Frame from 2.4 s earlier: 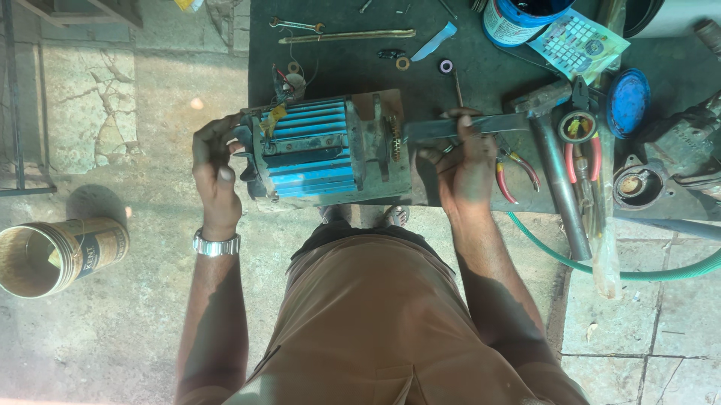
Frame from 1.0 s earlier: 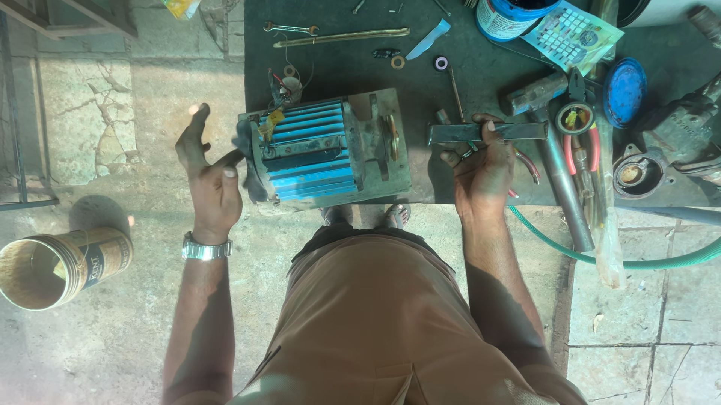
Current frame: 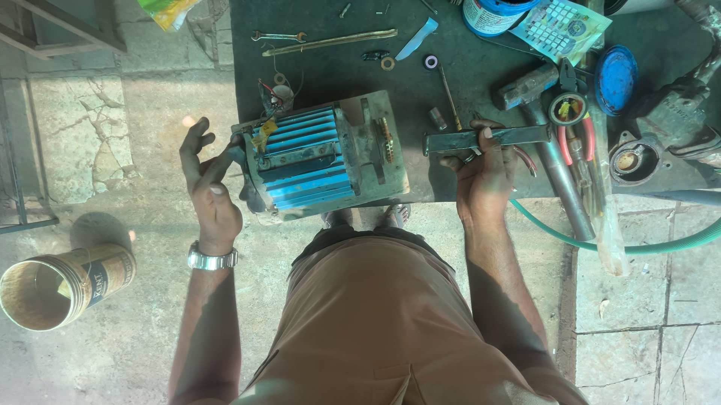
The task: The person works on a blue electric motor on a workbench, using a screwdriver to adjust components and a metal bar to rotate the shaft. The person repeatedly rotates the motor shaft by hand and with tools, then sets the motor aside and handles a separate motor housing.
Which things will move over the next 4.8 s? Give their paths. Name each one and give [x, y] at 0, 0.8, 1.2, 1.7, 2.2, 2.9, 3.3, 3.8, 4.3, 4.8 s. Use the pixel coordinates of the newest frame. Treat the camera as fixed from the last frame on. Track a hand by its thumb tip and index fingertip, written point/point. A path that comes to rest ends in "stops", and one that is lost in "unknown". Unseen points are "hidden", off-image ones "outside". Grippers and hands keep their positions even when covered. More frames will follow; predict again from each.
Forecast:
flat metal bar: [487, 138] [483, 135] [480, 126] [465, 126] [454, 128] [483, 132] [484, 134] [484, 140] [492, 146] [495, 153]
left hand: [217, 184]/[239, 144] [208, 172]/[233, 153] [214, 163]/[244, 150] [217, 165]/[241, 150] [222, 164]/[238, 146] [212, 203]/[228, 148] [200, 179]/[225, 143] [180, 166]/[213, 145] [253, 223]/[250, 176] [234, 198]/[231, 154]
right hand: [492, 133]/[481, 125] [487, 130]/[477, 121] [485, 120]/[472, 113] [466, 120]/[454, 114] [456, 123]/[440, 117] [486, 126]/[470, 118] [487, 129]/[470, 122] [489, 133]/[473, 124] [494, 139]/[477, 131] [496, 149]/[482, 144]

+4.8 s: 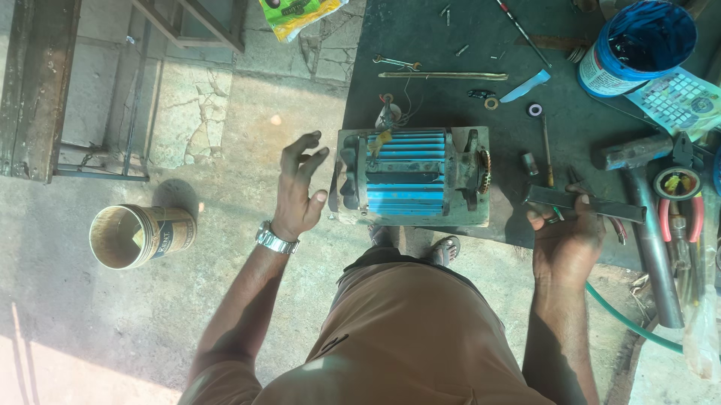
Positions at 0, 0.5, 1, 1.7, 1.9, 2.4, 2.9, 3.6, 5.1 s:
blue electric motor with fan and impeller: [407, 172] [407, 172] [407, 172] [400, 172] [398, 172] [403, 171] [402, 170] [378, 170] [373, 171]
flat metal bar: [586, 205] [583, 199] [581, 200] [584, 203] [584, 204] [581, 202] [608, 208] [578, 164] [588, 175]
left hand: [323, 189]/[328, 149] [304, 170]/[314, 137] [309, 171]/[325, 143] [334, 159]/[346, 171] [323, 172]/[336, 200] [312, 154]/[337, 160] [296, 161]/[339, 188] [305, 165]/[324, 203] [320, 158]/[331, 175]
right hand: [588, 201]/[573, 193] [588, 194]/[573, 184] [587, 194]/[571, 185] [590, 198]/[572, 189] [590, 198]/[573, 190] [587, 198]/[570, 189] [613, 203]/[602, 196] [584, 186]/[597, 170] [563, 220]/[560, 198]

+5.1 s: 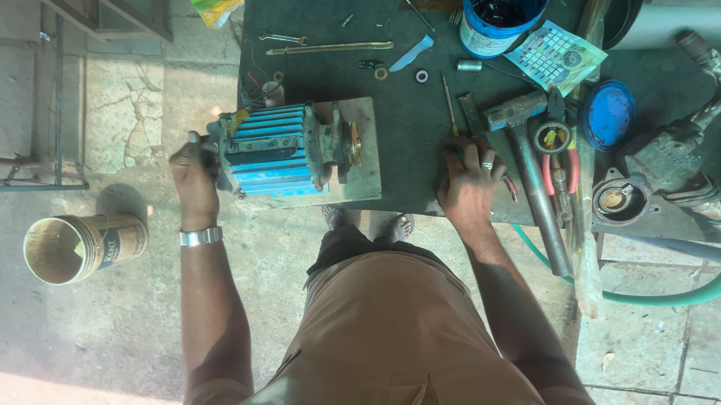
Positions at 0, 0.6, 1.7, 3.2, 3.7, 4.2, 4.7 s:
blue electric motor with fan and impeller: [273, 150] [266, 147] [255, 154] [280, 144] stops
metal pump housing with green hose: [660, 160] [660, 160] [660, 160] [660, 160] [668, 154] [700, 134] outside
left hand: [201, 141]/[224, 157] [149, 165]/[211, 170] [157, 132]/[183, 124] unknown
right hand: [453, 174]/[447, 152] [446, 162]/[444, 147] [339, 162]/[340, 120] outside [705, 210]/[720, 185] outside outside

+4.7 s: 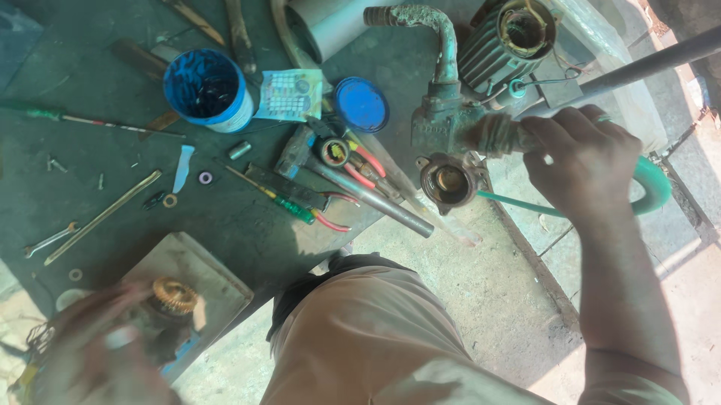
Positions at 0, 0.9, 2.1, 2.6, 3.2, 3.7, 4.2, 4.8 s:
metal pump housing with green hose: [444, 127] [229, 270] [274, 203] [274, 203] [274, 203] [274, 203] [274, 203] [253, 222]
blue grease tub: [210, 91] [210, 91] [210, 91] [257, 76] [254, 84] [254, 80] [302, 68] [442, 75]
round blue SKF lid: [360, 104] [360, 104] [390, 99] [255, 17] [242, 68] [241, 63] [308, 52] [453, 64]
left hand: [167, 316]/[145, 289] outside [303, 122]/[203, 97] [274, 114]/[193, 82] [244, 110]/[191, 93] [229, 130]/[180, 113] [243, 177]/[180, 151] [375, 212]/[371, 185]
right hand: [543, 138]/[525, 128] [315, 246]/[299, 229] [400, 137]/[362, 68] [264, 61]/outside [268, 104]/[220, 24] [215, 121]/[176, 72] [316, 94]/[266, 16] [401, 122]/[401, 61]

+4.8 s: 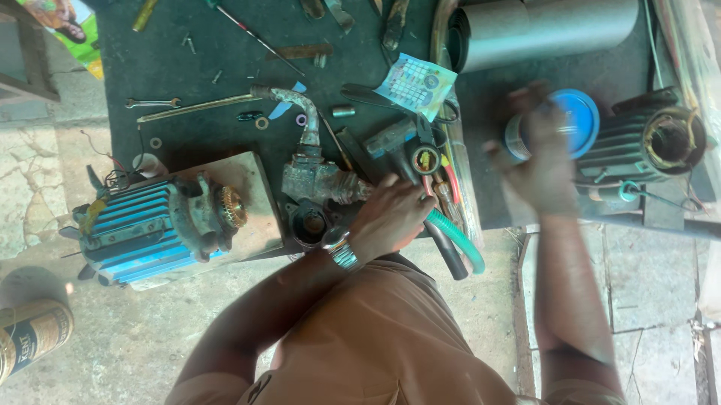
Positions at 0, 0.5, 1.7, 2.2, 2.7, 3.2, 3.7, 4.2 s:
flat metal bar: [360, 158] [360, 158] hidden [369, 150] [422, 117] [422, 130] stops
metal pump housing with green hose: [309, 180] [297, 179] [291, 180] [297, 182] [305, 185] [311, 185] [301, 191] [376, 144]
blue-headed hammer: [412, 182] [405, 182] [461, 146] stops
green-handled screwdriver: [345, 160] [345, 160] [345, 160] [356, 160] [402, 114] [365, 135] stops
small steel socket: [344, 111] [344, 111] [344, 111] [344, 111] [378, 34] outside outside hidden
left hand: [420, 223]/[429, 197] [400, 233]/[403, 218] [391, 242]/[404, 224] [398, 246]/[400, 236] [408, 236]/[410, 232] [400, 226]/[404, 210] [310, 257]/[305, 248] [285, 264]/[279, 253]
right hand: [484, 152]/[515, 96] [390, 171]/[389, 131] [361, 190]/[341, 149] [374, 192]/[355, 161] [421, 151]/[405, 125] [410, 212]/[401, 180] [368, 220]/[369, 198] [420, 191]/[427, 169]

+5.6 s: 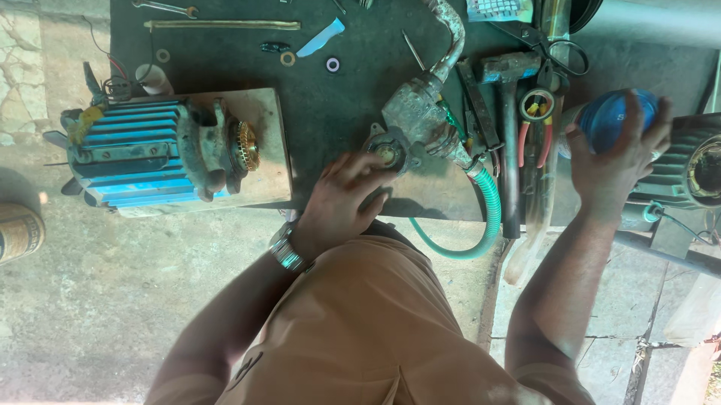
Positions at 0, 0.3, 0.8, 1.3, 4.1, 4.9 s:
metal pump housing with green hose: [415, 113] [423, 108] [424, 107] [420, 113] [391, 105] [391, 105]
blue grease tub: [604, 127] [611, 125] [614, 125] [608, 126] [571, 151] [594, 133]
left hand: [380, 199]/[391, 179] [387, 175]/[410, 155] [387, 172]/[405, 157] [370, 173]/[390, 147] [227, 167]/[152, 126] [120, 177]/[67, 159]
right hand: [569, 141]/[624, 100] [579, 136]/[638, 98] [577, 134]/[638, 97] [599, 132]/[653, 91] [581, 138]/[576, 146] [594, 134]/[634, 116]

